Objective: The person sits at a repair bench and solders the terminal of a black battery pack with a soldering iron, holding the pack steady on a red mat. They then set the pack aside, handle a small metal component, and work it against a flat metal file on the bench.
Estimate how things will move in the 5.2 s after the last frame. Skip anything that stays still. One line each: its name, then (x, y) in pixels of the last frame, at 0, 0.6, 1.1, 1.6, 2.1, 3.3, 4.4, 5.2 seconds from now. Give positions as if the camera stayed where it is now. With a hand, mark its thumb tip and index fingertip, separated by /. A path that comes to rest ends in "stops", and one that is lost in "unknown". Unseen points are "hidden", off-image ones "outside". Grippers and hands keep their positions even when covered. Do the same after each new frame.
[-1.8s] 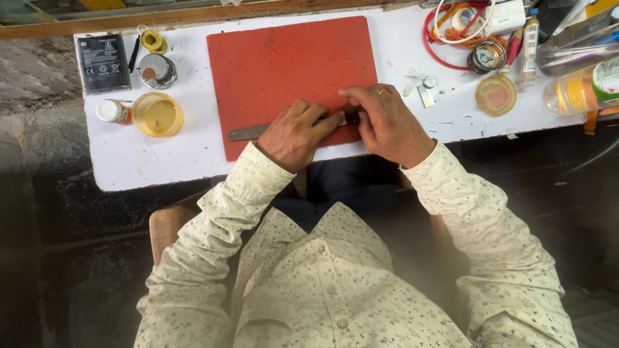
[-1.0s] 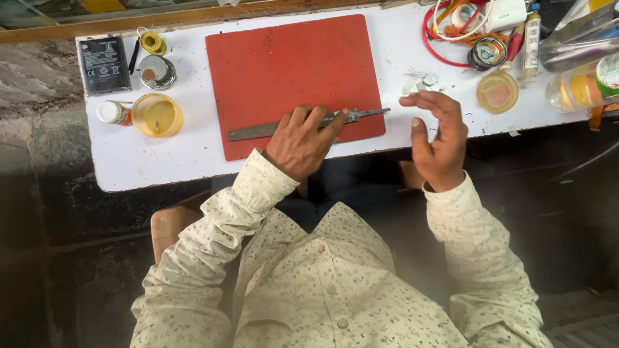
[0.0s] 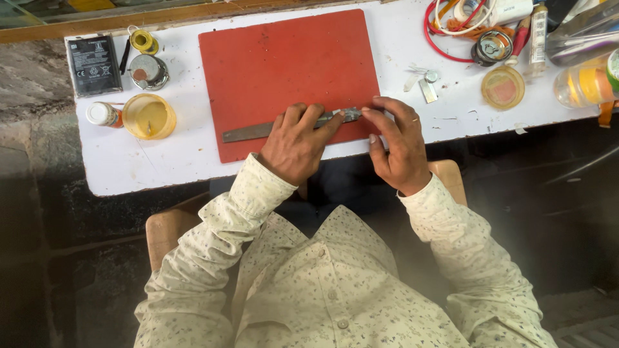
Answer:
left hand: (317, 135)/(338, 112) (310, 135)/(340, 111) (323, 127)/(323, 108) (325, 123)/(323, 119) (329, 124)/(320, 123) (327, 116)/(319, 117) (321, 119)/(316, 118) (328, 119)/(325, 120)
right hand: (373, 136)/(362, 113) (381, 129)/(375, 110) (376, 129)/(374, 114) (361, 127)/(361, 110) (358, 127)/(361, 112) (365, 129)/(355, 112) (368, 132)/(355, 114) (364, 124)/(361, 115)

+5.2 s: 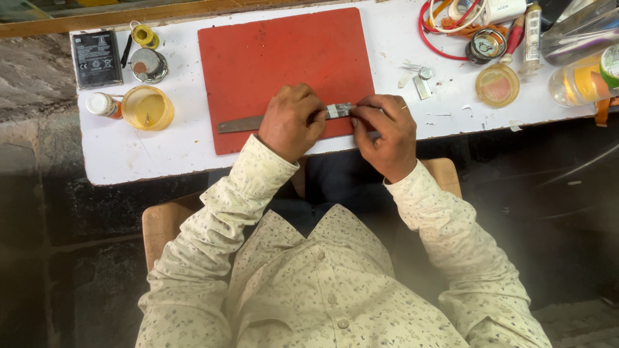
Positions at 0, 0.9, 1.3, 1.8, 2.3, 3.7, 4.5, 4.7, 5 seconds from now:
left hand: (321, 113)/(318, 114) (323, 112)/(319, 112) (322, 112)/(319, 113) (322, 111)/(319, 112) (320, 114)/(324, 106) (333, 123)/(327, 105) (326, 120)/(320, 108) (323, 122)/(317, 107) (305, 122)/(300, 109)
right hand: (357, 118)/(353, 109) (348, 112)/(348, 108) (350, 110)/(351, 107) (349, 109)/(350, 107) (367, 110)/(355, 104) (380, 99)/(367, 90) (382, 99)/(369, 93) (377, 102)/(364, 94) (359, 114)/(348, 102)

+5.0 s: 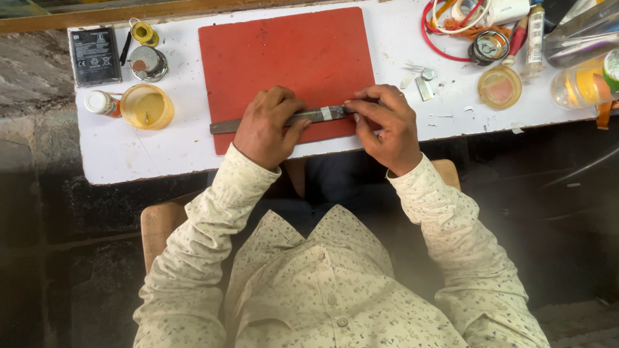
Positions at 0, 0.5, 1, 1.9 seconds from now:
right hand: (361, 115)/(351, 102) (351, 122)/(345, 107) (346, 114)/(342, 101) (339, 112)/(341, 104)

